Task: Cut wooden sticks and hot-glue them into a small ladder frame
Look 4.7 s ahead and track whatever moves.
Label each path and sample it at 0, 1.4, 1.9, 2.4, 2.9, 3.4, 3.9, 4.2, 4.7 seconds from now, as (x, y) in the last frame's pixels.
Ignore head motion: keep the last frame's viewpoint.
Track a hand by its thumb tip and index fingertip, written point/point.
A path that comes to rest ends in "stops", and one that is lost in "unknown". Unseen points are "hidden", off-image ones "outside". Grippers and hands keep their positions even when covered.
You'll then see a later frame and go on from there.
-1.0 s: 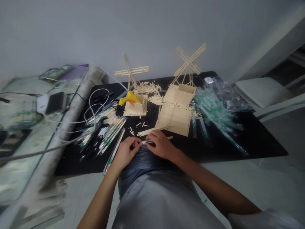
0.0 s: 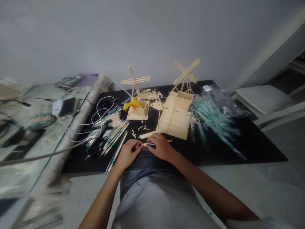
pair of long wooden sticks (ladder rails): (157, 142) (157, 143) (157, 143) (155, 144) (154, 147) (157, 146) (162, 143) (164, 146) (164, 146)
left hand: (142, 146)/(143, 146) (142, 145)/(143, 145) (142, 145)/(144, 145) (138, 144)/(139, 139) (137, 142)/(138, 140) (146, 148)/(147, 147) (148, 140)/(150, 139) (150, 137)/(150, 138) (142, 145)/(142, 146)
right hand: (147, 144)/(148, 146) (147, 144)/(147, 145) (147, 144)/(147, 145) (155, 145)/(151, 142) (149, 144)/(152, 143) (158, 143)/(166, 141) (169, 144)/(168, 140) (169, 144)/(166, 142) (156, 149)/(154, 151)

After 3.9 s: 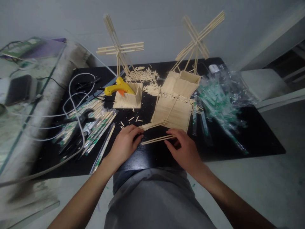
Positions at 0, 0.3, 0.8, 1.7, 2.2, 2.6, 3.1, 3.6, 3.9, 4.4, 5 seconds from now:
pair of long wooden sticks (ladder rails): (159, 139) (160, 142) (160, 142) (155, 141) (154, 139) (152, 140) (148, 145) (152, 146) stops
left hand: (141, 135)/(143, 133) (144, 131)/(144, 132) (134, 142)/(134, 143) (133, 143)/(135, 142) (134, 144)/(136, 142) (134, 143)/(136, 142) (134, 147)/(136, 147) (135, 153)/(137, 151) (133, 154)/(135, 153) (132, 152)/(136, 150) (131, 152)/(133, 147)
right hand: (167, 140)/(165, 135) (166, 140)/(163, 138) (151, 146)/(148, 148) (150, 143)/(146, 142) (164, 144)/(158, 140) (170, 142)/(163, 136) (166, 143)/(159, 139) (152, 154)/(146, 152) (147, 153)/(143, 152) (147, 152)/(142, 150) (140, 150)/(138, 151)

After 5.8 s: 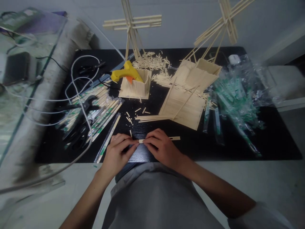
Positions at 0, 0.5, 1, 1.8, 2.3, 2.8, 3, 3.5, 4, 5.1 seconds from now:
yellow hot glue gun: (128, 72) (128, 72) (128, 72) (128, 72) (128, 72) (128, 72) (128, 72) (128, 72) (128, 72) (82, 55)
short wooden rung piece: hidden (133, 137) (138, 140) (138, 141) (139, 141) (139, 141) (139, 142) (132, 138) (131, 128) hidden
left hand: (136, 144)/(138, 143) (131, 140)/(132, 133) (137, 143)/(138, 141) (138, 145)/(139, 141) (138, 145)/(140, 142) (138, 145)/(139, 142) (138, 145)/(139, 142) (132, 143)/(133, 135) (128, 125)/(132, 125) (98, 82)/(85, 71)

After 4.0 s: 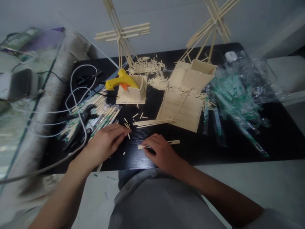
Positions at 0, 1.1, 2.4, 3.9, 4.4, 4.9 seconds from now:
yellow hot glue gun: (123, 79) (74, 70) (117, 146) (124, 146) (117, 147) (119, 147)
left hand: (126, 132)/(129, 132) (91, 94)/(79, 85) (113, 153)/(112, 146) (121, 153)/(119, 151) (113, 153)/(110, 152) (116, 154)/(114, 149)

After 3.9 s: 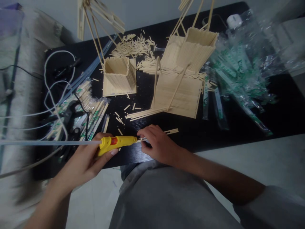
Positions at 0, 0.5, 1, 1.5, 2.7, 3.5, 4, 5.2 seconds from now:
yellow hot glue gun: (117, 142) (109, 144) (111, 144) (117, 143) (118, 141) (110, 142) hidden (113, 141)
left hand: (114, 151)/(112, 149) (105, 152)/(102, 150) (109, 152)/(106, 147) (114, 151)/(114, 145) (115, 149)/(112, 146) (107, 153)/(107, 146) unknown

